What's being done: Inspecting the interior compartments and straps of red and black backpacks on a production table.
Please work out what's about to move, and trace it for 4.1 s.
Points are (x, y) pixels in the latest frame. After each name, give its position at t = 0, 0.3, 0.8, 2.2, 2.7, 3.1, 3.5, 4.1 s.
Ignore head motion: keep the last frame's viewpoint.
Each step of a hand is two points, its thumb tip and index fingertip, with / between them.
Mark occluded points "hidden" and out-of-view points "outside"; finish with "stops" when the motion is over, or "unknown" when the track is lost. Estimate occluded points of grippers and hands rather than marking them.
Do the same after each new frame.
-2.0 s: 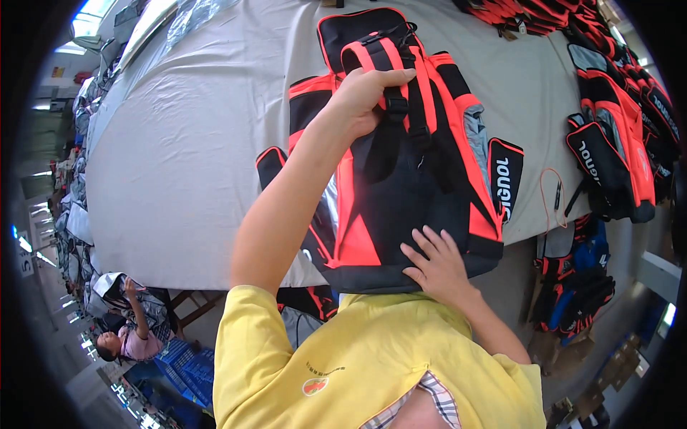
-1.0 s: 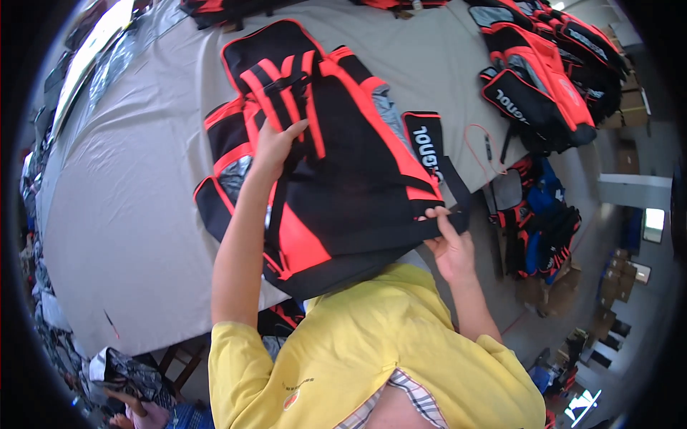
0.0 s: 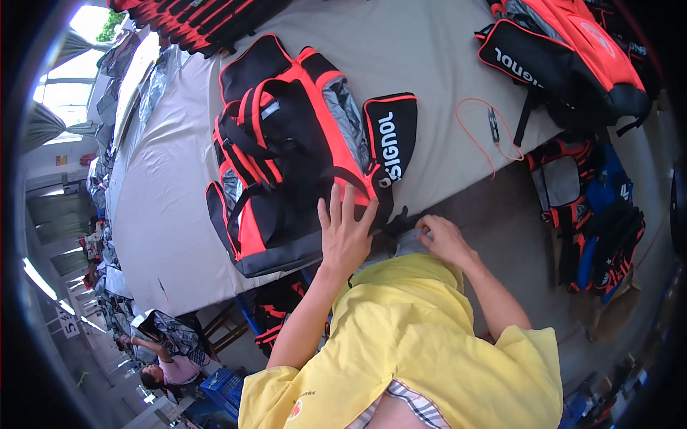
red and black Rossignol backpack: (298, 172) (306, 168) (291, 167) (297, 149) (303, 136) (290, 134) (291, 138) (281, 142)
left hand: (372, 233)/(374, 201) (338, 207)/(338, 193) (239, 213)/(238, 213) (362, 167)/(359, 161) (360, 159)/(356, 156) (350, 141)/(327, 121) (361, 134)/(336, 116) (301, 149)/(306, 139)
right hand: (421, 238)/(421, 229) (433, 216)/(433, 205) (377, 154)/(374, 146) (440, 163)/(444, 149) (449, 179)/(449, 169) (447, 185)/(444, 171) (458, 180)/(453, 163) (452, 191)/(445, 178)

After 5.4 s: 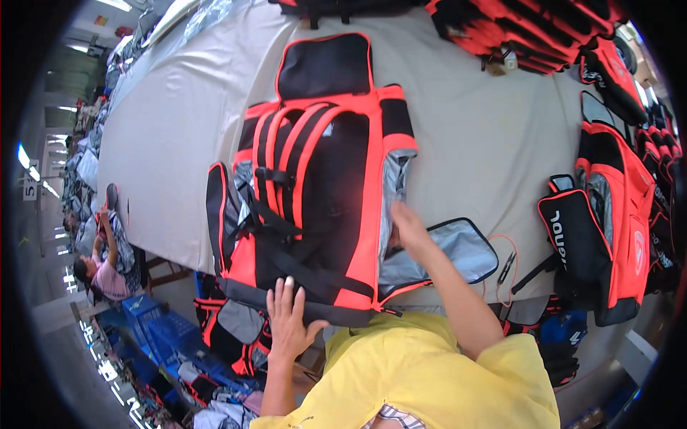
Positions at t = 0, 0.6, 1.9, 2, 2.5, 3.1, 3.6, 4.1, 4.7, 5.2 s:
red and black Rossignol backpack: (320, 204) (308, 203) (296, 196) (294, 200) (320, 198) (324, 196) (322, 196) (322, 189) (322, 184) (310, 176)
left hand: (327, 318)/(303, 286) (278, 266)/(277, 242) (298, 310)/(301, 300) (261, 288)/(255, 275) (273, 255)/(276, 237) (271, 259)/(270, 236) (271, 258)/(270, 236) (293, 268)/(272, 238) (297, 266)/(270, 238) (297, 269)/(284, 245)
right hand: (391, 209)/(381, 215) (432, 302)/(438, 295) (321, 276)/(303, 238) (333, 285)/(321, 238) (353, 292)/(358, 273) outside outside (379, 215)/(401, 203) (362, 235)/(373, 228) (283, 209)/(300, 200)

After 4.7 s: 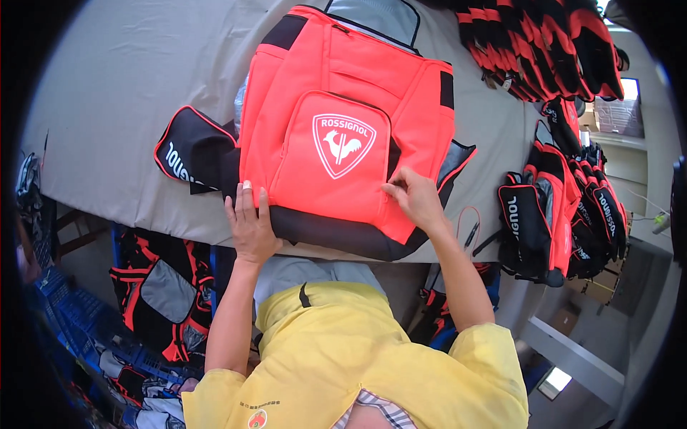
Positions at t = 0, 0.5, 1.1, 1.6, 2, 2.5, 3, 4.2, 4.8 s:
red and black Rossignol backpack: (343, 134) (336, 122) (335, 118) (331, 124) (344, 150) (358, 162) (353, 132) (338, 132) (352, 131)
left hand: (278, 227)/(262, 189) (285, 230)/(279, 198) (271, 229)/(272, 200) (266, 229)/(261, 198) (259, 217)/(256, 181) (254, 204)/(260, 173) (342, 252)/(344, 217) (344, 246)/(343, 215) (332, 240)/(336, 215)
right hand: (383, 191)/(393, 186) (292, 153)/(312, 146) (282, 244)/(288, 237) (337, 235)/(338, 196) (359, 294)/(355, 277) (363, 293)/(365, 284) (360, 161)/(357, 147) (335, 124)/(337, 121) (326, 264)/(326, 257)

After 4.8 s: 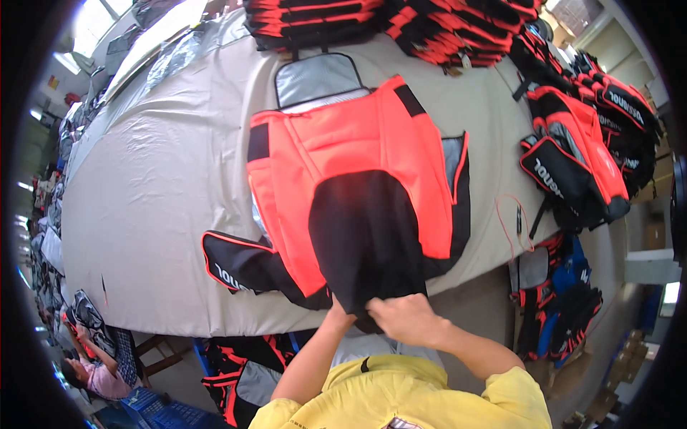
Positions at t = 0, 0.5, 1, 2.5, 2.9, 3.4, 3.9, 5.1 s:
red and black Rossignol backpack: (354, 193) (357, 178) (328, 175) (333, 185) (330, 186) (327, 173) (329, 187) (343, 202)
left hand: (384, 292)/(379, 269) (416, 289)/(394, 287) (311, 182)/(309, 183) (292, 158)/(282, 140) (317, 137)/(302, 131) (293, 198)/(292, 196) (268, 209)/(274, 191) (290, 226)/(295, 218)
right hand: (379, 315)/(377, 309) (356, 180)/(351, 180) (380, 159)/(371, 163) (405, 98)/(410, 97) (381, 119)/(387, 109) (403, 181)/(401, 166) (407, 179)/(396, 168) (370, 231)/(381, 215)

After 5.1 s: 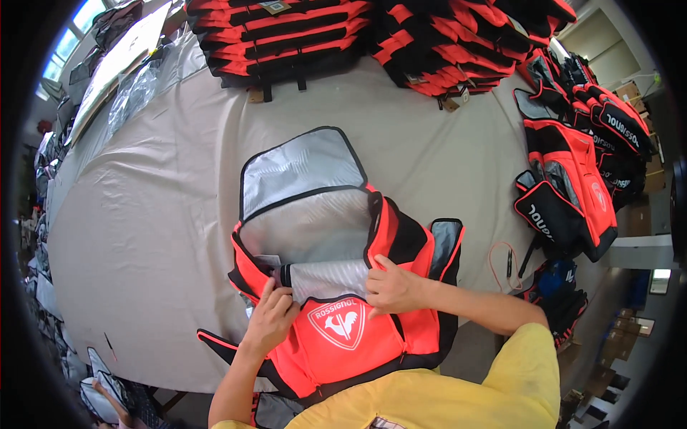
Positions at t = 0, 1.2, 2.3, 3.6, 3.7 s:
red and black Rossignol backpack: (343, 290) (321, 290) (348, 287) (645, 216) (648, 211)
left hand: (294, 314)/(297, 307) (177, 218)/(174, 220) (285, 367)/(252, 363) (587, 293)/(574, 222) (633, 220)/(623, 193)
right hand: (372, 311)/(382, 295) (413, 238)/(426, 198) (394, 387)/(394, 372) unknown

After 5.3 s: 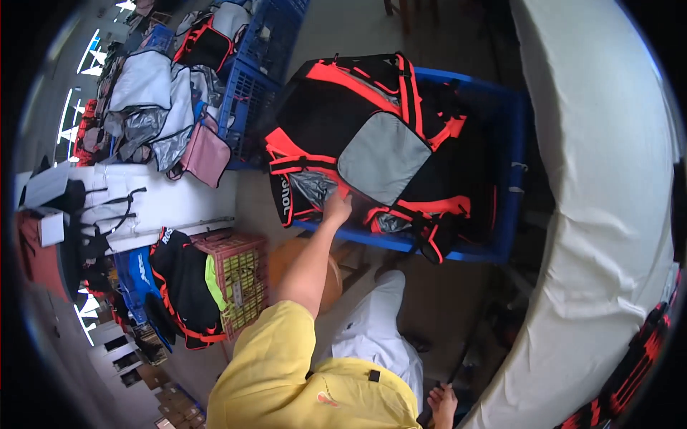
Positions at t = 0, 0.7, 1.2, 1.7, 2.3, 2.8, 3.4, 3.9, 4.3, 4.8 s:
red and black Rossignol backpack: (365, 150) (395, 134) (500, 327) outside (567, 380) (562, 382) outside (546, 397) (556, 400) (554, 399)
left hand: (349, 195)/(339, 191) (414, 107)/(420, 110) unknown
right hand: (452, 385)/(443, 385) (417, 375)/(412, 371) outside outside (459, 410)/(460, 402) outside outside outside outside outside/(493, 426)

